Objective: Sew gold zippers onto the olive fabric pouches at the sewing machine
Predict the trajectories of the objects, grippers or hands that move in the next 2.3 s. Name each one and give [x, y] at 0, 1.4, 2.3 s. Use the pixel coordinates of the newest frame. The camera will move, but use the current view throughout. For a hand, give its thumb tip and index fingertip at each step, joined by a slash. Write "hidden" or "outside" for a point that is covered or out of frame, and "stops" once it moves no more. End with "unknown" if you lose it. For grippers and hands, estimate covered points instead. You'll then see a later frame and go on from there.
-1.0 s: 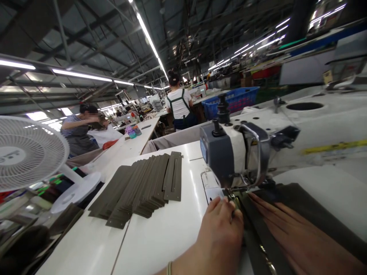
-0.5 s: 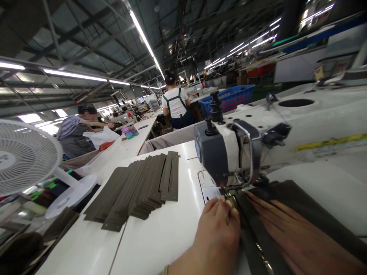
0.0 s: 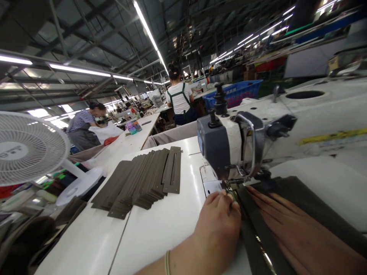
olive fabric pouch with gold zipper: [278, 222] [305, 239] [295, 223]
left hand: [237, 212]/[238, 208] [246, 250]/[250, 231] [244, 231]/[245, 219]
right hand: [269, 227]/[238, 201] outside unknown

